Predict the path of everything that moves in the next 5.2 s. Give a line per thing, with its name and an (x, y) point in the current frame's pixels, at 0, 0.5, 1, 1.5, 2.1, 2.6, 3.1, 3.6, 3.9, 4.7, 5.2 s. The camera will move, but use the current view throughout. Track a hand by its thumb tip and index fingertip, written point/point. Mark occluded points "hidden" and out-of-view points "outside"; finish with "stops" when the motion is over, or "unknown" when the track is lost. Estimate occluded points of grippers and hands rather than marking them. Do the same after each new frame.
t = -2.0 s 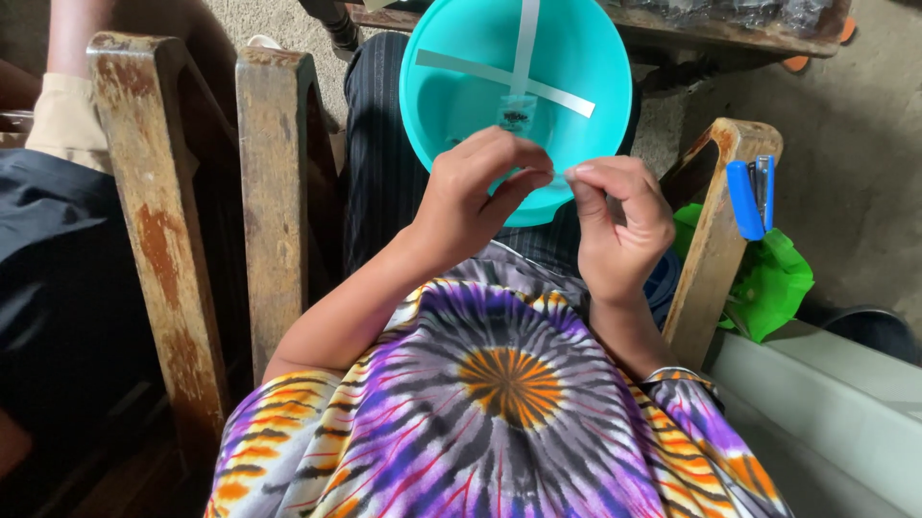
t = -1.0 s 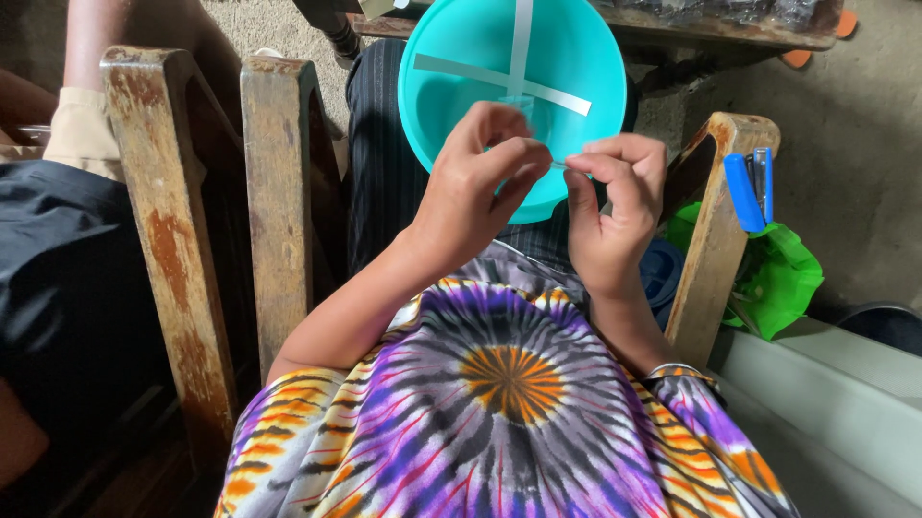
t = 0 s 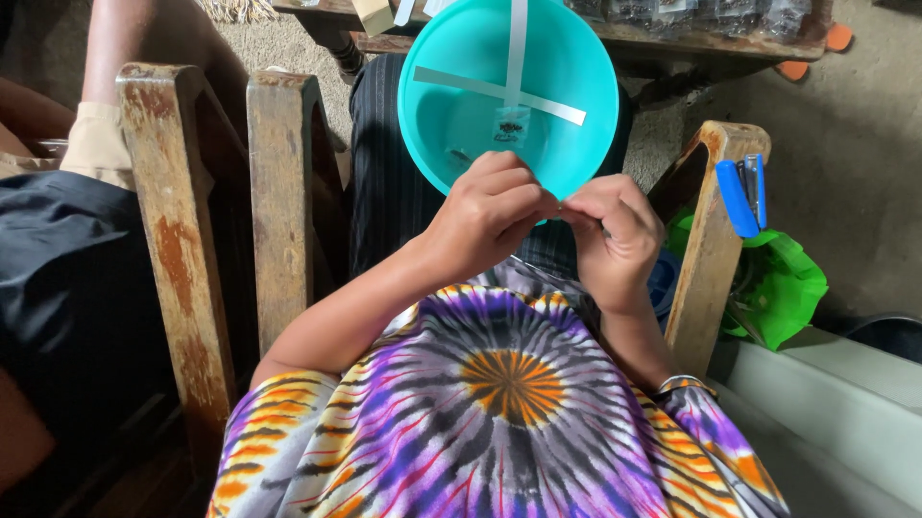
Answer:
blue stapler: (742, 194) (742, 194) (742, 194) (742, 194) (742, 194) (742, 194) (742, 194) (742, 194) (742, 194) (716, 155) (604, 181)
long white paper strip: (517, 43) (515, 28) (550, 20) (603, 58) (633, 71) (642, 68) (637, 66) (620, 69) (609, 55) (583, 50) (607, 54)
small clear packet of dark bits: (559, 210) (660, 165) (602, 145) (587, 165) (565, 183) (565, 184) (569, 179) (563, 176) (561, 183) (536, 171) (555, 185)
left hand: (558, 203)/(549, 214) (519, 75)/(527, 68) (532, 59)/(551, 66) (533, 126)/(596, 104) (522, 165)/(607, 136) (563, 159)/(616, 142) (576, 157)/(612, 128) (560, 146)/(567, 134) (558, 155)/(564, 151) (529, 135)/(537, 136) (556, 152)/(561, 150)
right hand: (558, 198)/(566, 205) (683, 162)/(683, 173) (621, 137)/(622, 144) (608, 154)/(611, 161) (596, 153)/(596, 159) (590, 147)/(601, 158) (589, 144)/(595, 156) (581, 147)/(598, 158) (575, 159)/(589, 164) (692, 162)/(733, 128) (565, 213)/(599, 138)

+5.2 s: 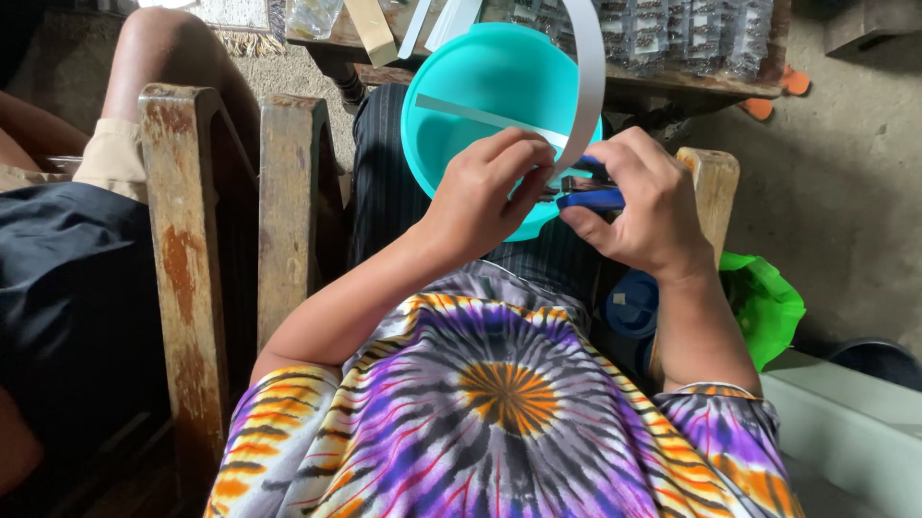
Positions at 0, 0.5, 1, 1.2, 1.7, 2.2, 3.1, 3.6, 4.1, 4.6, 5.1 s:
blue stapler: (591, 189) (582, 190) (587, 199) (648, 172) (715, 205) (711, 215) stops
long white paper strip: (591, 79) (617, 75) (630, 82) (585, 69) (488, 52) (521, 69) stops
small clear packet of dark bits: (547, 193) (543, 184) (543, 195) (530, 176) (497, 130) (517, 152) (511, 125) stops
small clear packet of dark bits: hidden hidden hidden hidden hidden hidden hidden (503, 190) (522, 174) (535, 171) (538, 184)
left hand: (547, 165)/(552, 163) (570, 208)/(564, 161) (587, 205)/(587, 164) (542, 139)/(551, 133) (490, 82)/(479, 73) (511, 111)/(507, 105) (498, 222)/(495, 206) (492, 188)/(509, 174) (520, 149)/(500, 137) (526, 160)/(533, 149) (528, 164)/(533, 164)
right hand: (557, 220)/(585, 155) (555, 215)/(596, 176) (548, 217)/(594, 184) (618, 188)/(657, 149) (683, 190)/(744, 182) (528, 82)/(532, 66) (524, 130)/(522, 118) (501, 218)/(501, 199) (543, 160)/(569, 157) (556, 162)/(561, 154) (562, 167)/(566, 173)

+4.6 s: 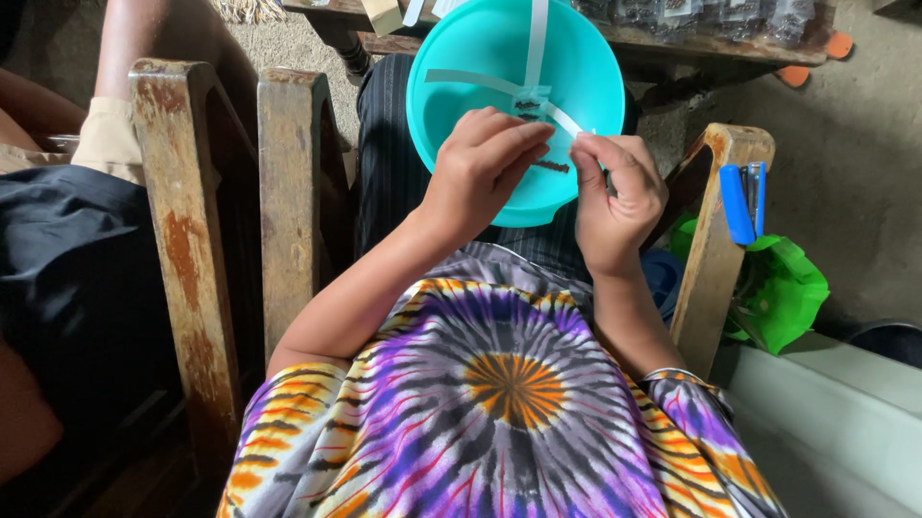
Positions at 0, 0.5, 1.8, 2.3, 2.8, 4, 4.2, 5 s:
long white paper strip: (536, 37) (536, 37) (524, 25) (596, 43) (612, 54) (605, 62) (605, 67) (601, 68)
small clear packet of dark bits: (529, 104) (529, 104) (517, 107) (577, 149) (564, 177) (560, 180) (560, 177) (556, 168)
small clear packet of dark bits: (552, 155) (555, 171) (636, 131) (595, 129) (585, 152) (572, 154) stops
left hand: (543, 143)/(551, 131) (544, 148)/(551, 149) (519, 79)/(532, 77) (560, 112)/(606, 99) (563, 153)/(613, 112) (538, 152)/(606, 117) (558, 137)/(588, 91) (566, 124)/(561, 131)
right hand: (575, 145)/(581, 136) (582, 151)/(585, 158) (663, 128)/(655, 127) (616, 107)/(611, 108) (598, 127)/(593, 127) (593, 126)/(591, 130) (597, 126)/(596, 134) (604, 130)/(602, 123)

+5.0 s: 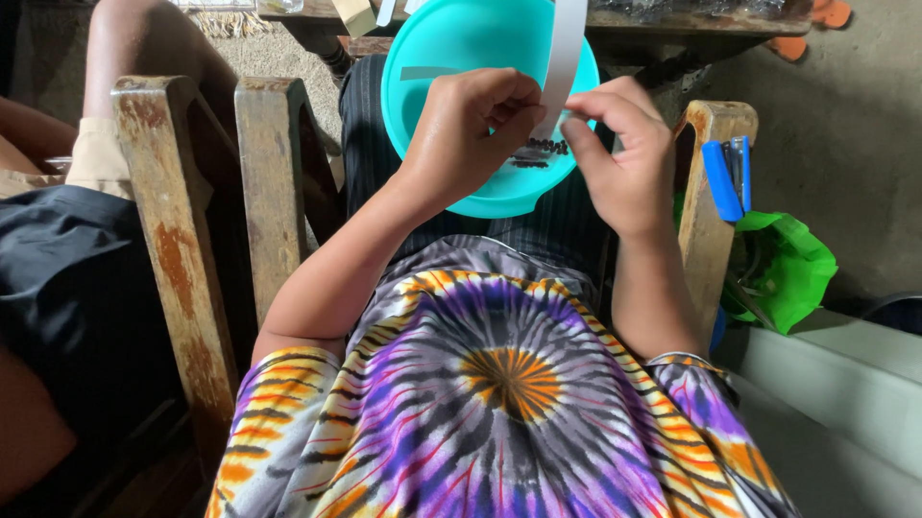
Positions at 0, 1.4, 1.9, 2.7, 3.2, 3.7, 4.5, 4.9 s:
blue stapler: (728, 178) (575, 142) (639, 108) (720, 166) stops
long white paper strip: (565, 50) (502, 50) (444, 32) (563, 30) (501, 34) stops
small clear packet of dark bits: (532, 154) hidden hidden hidden (508, 116) (507, 95) hidden hidden
small clear packet of dark bits: (545, 140) (460, 157) (438, 121) (514, 109) (501, 88) (506, 66) stops
small clear packet of dark bits: hidden hidden hidden hidden hidden (473, 169) (489, 110) (518, 100)
left hand: (535, 109)/(530, 116) (538, 121)/(544, 118) (506, 94)/(505, 95) (545, 96)/(532, 102) (472, 167)/(472, 152) (471, 206)/(460, 179) (483, 107)/(483, 61) (505, 91)/(482, 87)
right hand: (575, 112)/(573, 105) (536, 159)/(584, 127) (615, 129)/(657, 78) (567, 72)/(577, 35) (512, 58)/(510, 57) (532, 42)/(540, 36) (492, 114)/(493, 117) (541, 93)/(558, 103)

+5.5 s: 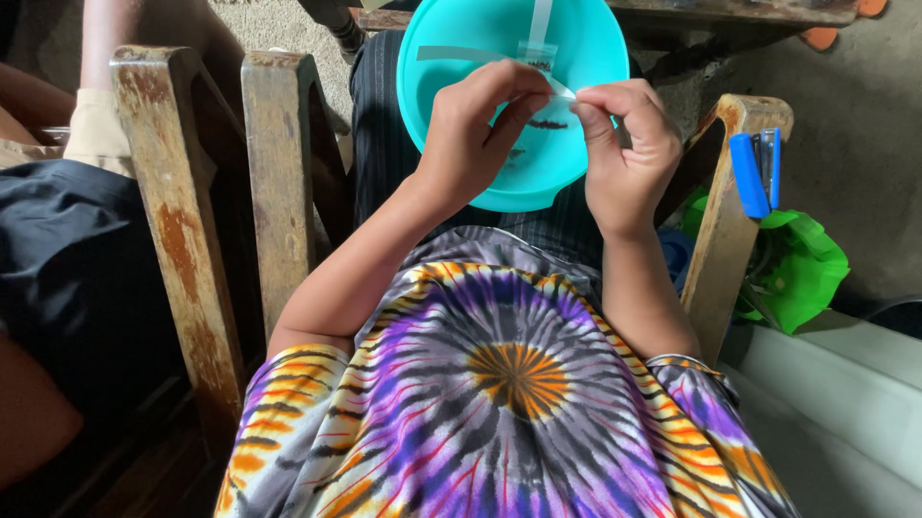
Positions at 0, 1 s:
small clear packet of dark bits: (549, 114) (568, 102)

